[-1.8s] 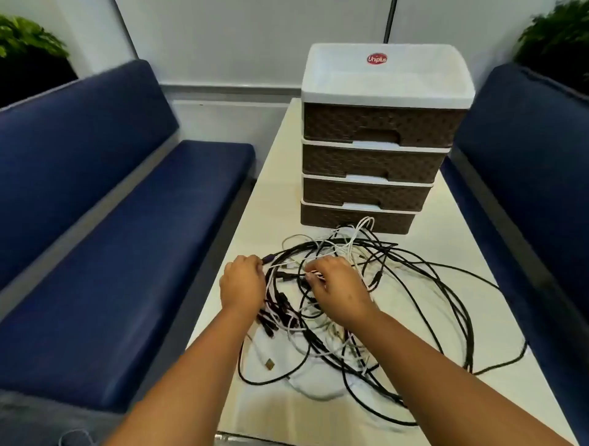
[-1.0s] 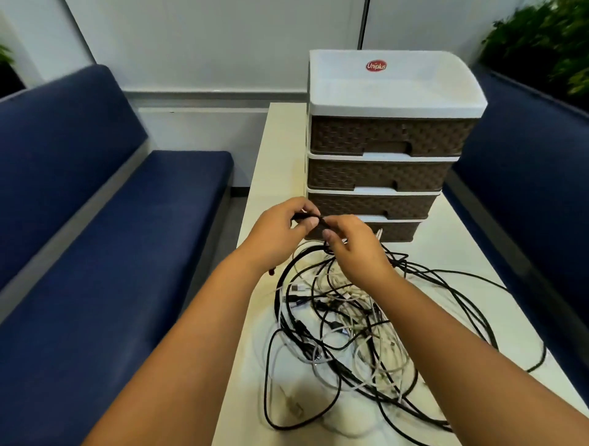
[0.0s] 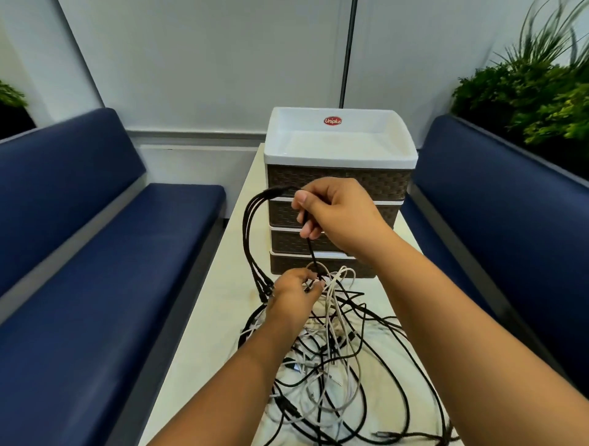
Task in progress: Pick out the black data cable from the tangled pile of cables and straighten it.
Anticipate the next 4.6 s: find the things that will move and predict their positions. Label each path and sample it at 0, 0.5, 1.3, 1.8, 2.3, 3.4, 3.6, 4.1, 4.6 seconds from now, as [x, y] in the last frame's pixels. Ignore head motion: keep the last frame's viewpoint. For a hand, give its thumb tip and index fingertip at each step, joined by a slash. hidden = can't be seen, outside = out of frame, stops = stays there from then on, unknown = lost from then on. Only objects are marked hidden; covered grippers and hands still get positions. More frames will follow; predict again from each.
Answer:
black multi-head cable: [274, 192] [301, 182] [284, 179] [281, 174] [249, 247] [287, 239] [284, 219] [290, 210] [318, 347]
tangled pile of black and white cables: [327, 354] [327, 350] [305, 350] [302, 354] [302, 354] [303, 349] [305, 346] [311, 341] [311, 341]
left hand: [321, 280]/[315, 276] [323, 257]/[332, 272] [281, 156]/[304, 169] [271, 146]/[302, 158] [243, 205]/[271, 213] [301, 209]/[286, 225] [291, 174]/[276, 192] [290, 163]/[279, 184] [274, 309]/[270, 329]
right hand: [301, 193]/[294, 207] [337, 193]/[324, 195] [331, 309]/[340, 312] [322, 299]/[323, 281] [314, 265]/[307, 269] [316, 307]/[326, 302] [312, 310]/[324, 292] [344, 196]/[330, 214] [369, 354]/[355, 351]

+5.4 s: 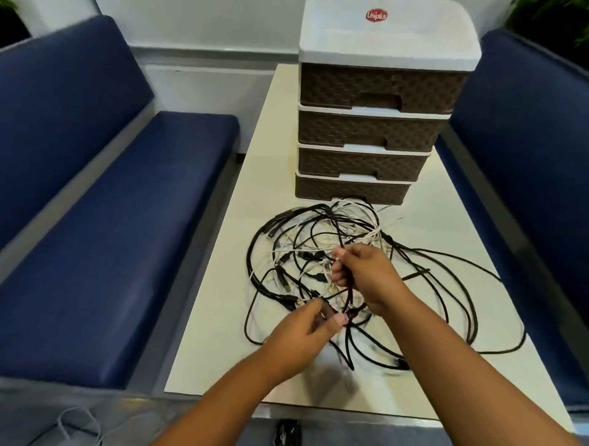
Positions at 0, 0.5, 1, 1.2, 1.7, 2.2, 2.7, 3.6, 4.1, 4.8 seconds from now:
black multi-head cable: [349, 299] [315, 315] [380, 359] outside [343, 431] outside outside [360, 433] [265, 348] [252, 325]
black multi-head cable: [262, 232] [262, 232] [262, 232] [262, 232] [262, 232] [262, 232] [262, 232] [262, 232] [262, 232] [271, 212]
left hand: [346, 314]/[333, 323] [285, 227]/[304, 236] [390, 326]/[402, 363] [388, 312]/[393, 337] [333, 355]/[355, 377] [362, 390]/[387, 418] [420, 399]/outside [265, 284]/[281, 298] [214, 242]/[219, 252] [238, 234]/[236, 239]
right hand: [338, 252]/[330, 258] [330, 350]/[311, 351] [416, 277]/[389, 287] [397, 351]/[396, 385] [421, 388]/[411, 376] outside outside outside [297, 289]/[290, 293] [267, 216]/[274, 209]

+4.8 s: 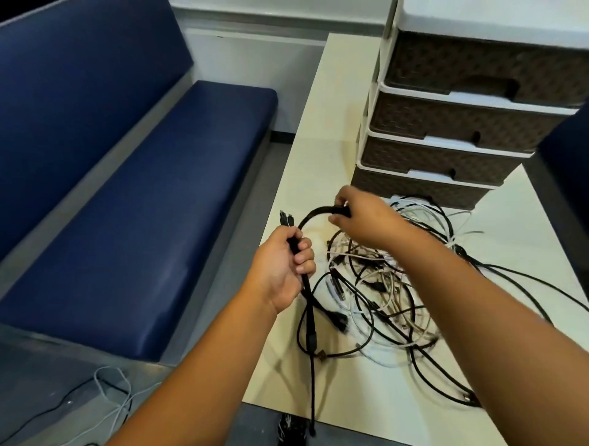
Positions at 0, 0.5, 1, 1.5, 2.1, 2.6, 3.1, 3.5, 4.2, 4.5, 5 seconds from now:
black multi-head cable: [311, 338] [352, 318] [347, 290] [332, 290] [366, 293] [401, 292] [385, 277] [376, 309] [372, 313] [391, 306] [385, 293]
black multi-head cable: [336, 211] [363, 264] [383, 319] [370, 317] [518, 265] [550, 289] [512, 259] [461, 328] [497, 344] [508, 321] [464, 308]
tangled pile of black and white cables: [391, 280] [391, 280] [391, 280] [391, 280] [391, 280] [391, 280] [391, 280] [406, 242] [402, 239] [432, 257] [425, 258]
left hand: [298, 233]/[298, 239] [339, 192]/[355, 201] [332, 159]/[346, 171] [332, 155]/[340, 171] [416, 156]/[415, 161] [495, 135]/[516, 163] [470, 119]/[460, 106] [460, 210]/[447, 223] [441, 236]/[430, 235] [483, 204]/[476, 201] [475, 177]/[464, 187]
right hand: [329, 213]/[337, 206] [376, 275]/[371, 282] [383, 338]/[383, 338] [449, 279]/[420, 258] outside/[588, 105] [516, 154]/[536, 111] [467, 185]/[466, 191] [497, 130]/[490, 132] outside outside [450, 219]/[464, 198]

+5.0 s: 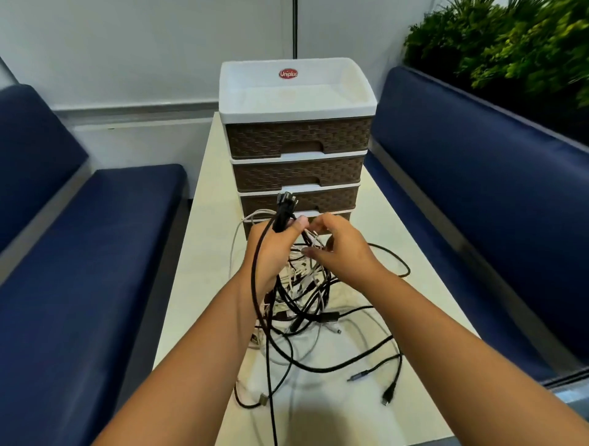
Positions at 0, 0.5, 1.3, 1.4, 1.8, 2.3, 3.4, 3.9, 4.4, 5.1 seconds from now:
black multi-head cable: [269, 326] [225, 282] [321, 434] outside outside outside outside [302, 398] [287, 362] [315, 352]
black multi-head cable: [327, 317] [264, 286] outside outside outside outside outside outside [302, 428] [327, 419]
thick black braided cable: hidden hidden hidden hidden [566, 415] [566, 415] [566, 415] [402, 310] [362, 271] [327, 326]
tangled pile of black and white cables: [296, 285] [287, 288] [309, 286] stops
left hand: [305, 214]/[304, 222] [218, 149]/[230, 161] [411, 251]/[388, 250] [461, 281]/[430, 272] [391, 319]/[420, 345] [424, 368]/[464, 402] [242, 307]/[279, 323] [254, 252]/[271, 270] [266, 227]/[278, 242] [298, 228]/[310, 235]
right hand: [303, 249]/[309, 230] [337, 278]/[342, 273] [375, 283]/[360, 248] [415, 321]/[393, 309] [468, 406]/[480, 419] outside outside [363, 324]/[353, 312] [358, 256]/[375, 264] [313, 273]/[313, 286]

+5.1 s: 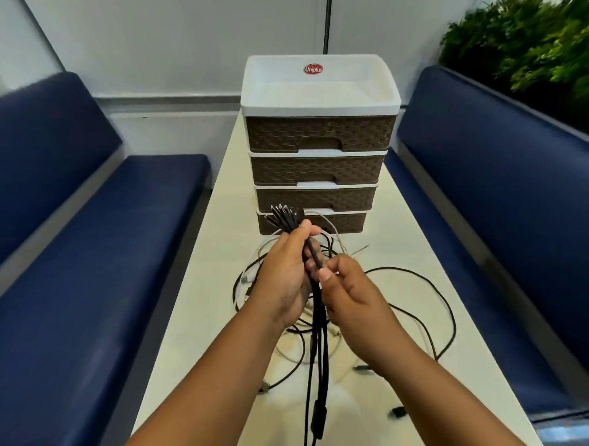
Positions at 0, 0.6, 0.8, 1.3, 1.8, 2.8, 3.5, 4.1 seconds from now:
black multi-head cable: [313, 348] [280, 346] [280, 370] [287, 360] [252, 340] [248, 340] [259, 375] [302, 445]
black multi-head cable: [318, 414] [292, 403] [284, 417] [293, 422] [261, 392] [261, 398] [268, 440] outside
thick black braided cable: [324, 322] [340, 312] [369, 340] [355, 352] [315, 306] [310, 289] [328, 329] [380, 411]
left hand: [307, 223]/[318, 232] [269, 208]/[269, 218] [311, 235]/[316, 251] [345, 238]/[343, 254] [298, 183]/[298, 204] [250, 182]/[254, 204] [267, 217]/[270, 237] [315, 279]/[317, 301]
right hand: [317, 270]/[316, 281] [392, 303]/[383, 298] [386, 264]/[376, 254] [355, 269]/[351, 240] [344, 203]/[341, 205] [386, 258]/[389, 265] [402, 220]/[400, 246] [404, 349]/[424, 359]

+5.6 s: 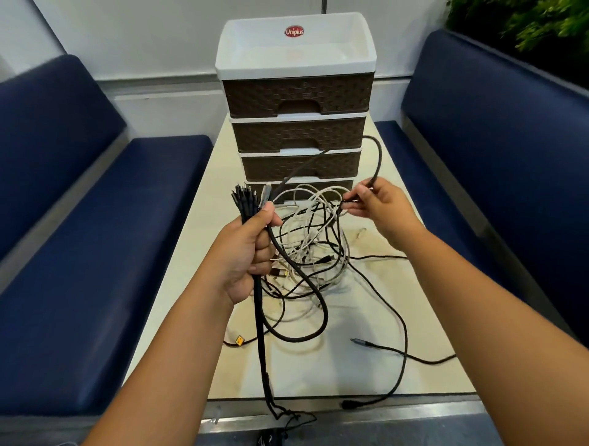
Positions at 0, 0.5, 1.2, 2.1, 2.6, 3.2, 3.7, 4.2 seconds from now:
black multi-head cable: [260, 336] [256, 334] [257, 425] outside [260, 436] [332, 400] [304, 353] [300, 348]
black multi-head cable: [267, 384] [262, 382] outside outside outside [342, 428] [322, 416] [311, 402]
thick black braided cable: [320, 299] [316, 297] [304, 370] outside outside [337, 421] [302, 387] [304, 370]
thin black cable with silver plug: [428, 361] [428, 361] [428, 361] [428, 361] [428, 361] [428, 361] [453, 353] [420, 335]
tangled pile of black and white cables: [308, 244] [319, 253] stops
left hand: [271, 205]/[275, 223] [265, 203]/[269, 221] [342, 274]/[321, 298] [363, 336]/[358, 370] [183, 225]/[193, 294] [299, 237]/[297, 281] [276, 210]/[268, 242] [286, 209]/[297, 223]
right hand: [361, 188]/[354, 190] [360, 147]/[347, 146] [435, 297]/[434, 306] [402, 368]/[409, 403] [369, 415]/[370, 419] [298, 407]/[321, 428] [395, 358]/[393, 343] [408, 233]/[404, 238]

